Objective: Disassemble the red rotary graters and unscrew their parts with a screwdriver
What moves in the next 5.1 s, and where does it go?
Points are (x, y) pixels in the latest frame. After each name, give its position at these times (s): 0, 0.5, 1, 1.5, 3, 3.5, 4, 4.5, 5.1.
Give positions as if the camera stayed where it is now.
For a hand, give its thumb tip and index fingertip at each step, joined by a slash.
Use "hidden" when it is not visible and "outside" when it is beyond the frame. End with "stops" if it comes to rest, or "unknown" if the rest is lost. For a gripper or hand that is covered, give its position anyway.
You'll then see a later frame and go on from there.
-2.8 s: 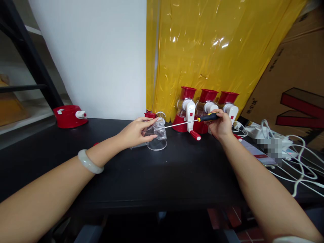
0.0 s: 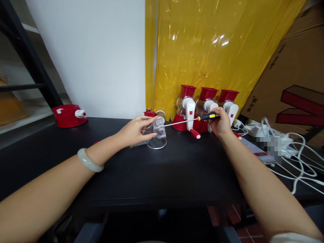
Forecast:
right hand: (216, 110)/(215, 113) (215, 107)/(214, 113) (221, 105)/(215, 112) (212, 110)/(214, 112) (214, 111)/(215, 112) (214, 107)/(215, 112) (213, 108)/(214, 113) (216, 113)/(215, 112) (216, 113)/(216, 111)

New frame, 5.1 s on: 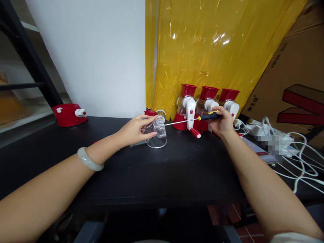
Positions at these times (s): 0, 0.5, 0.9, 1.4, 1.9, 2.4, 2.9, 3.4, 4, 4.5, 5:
right hand: (217, 112)/(217, 110) (216, 112)/(218, 108) (218, 106)/(217, 109) (215, 111)/(217, 110) (215, 106)/(214, 111) (214, 111)/(217, 109) (216, 105)/(214, 111) (214, 112)/(216, 109) (227, 102)/(214, 111) (213, 107)/(216, 109) (217, 105)/(215, 112)

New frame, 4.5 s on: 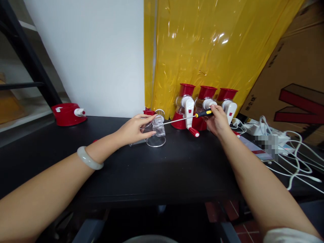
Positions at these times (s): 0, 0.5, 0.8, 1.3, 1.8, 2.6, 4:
right hand: (211, 106)/(213, 108) (215, 104)/(213, 111) (213, 106)/(213, 112) (214, 110)/(213, 110) (212, 110)/(213, 111) (210, 110)/(214, 109) (209, 107)/(208, 115)

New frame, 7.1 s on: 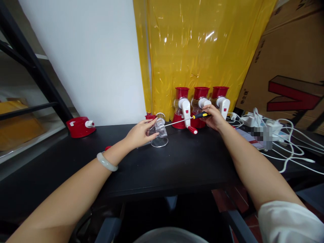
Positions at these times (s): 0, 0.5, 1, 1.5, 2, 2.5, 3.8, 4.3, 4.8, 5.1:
right hand: (203, 111)/(205, 109) (203, 108)/(205, 112) (205, 106)/(203, 112) (204, 112)/(206, 109) (206, 104)/(203, 111) (204, 110)/(207, 108) (206, 104)/(205, 110) (208, 104)/(206, 109) (204, 108)/(206, 108) (205, 106)/(207, 108)

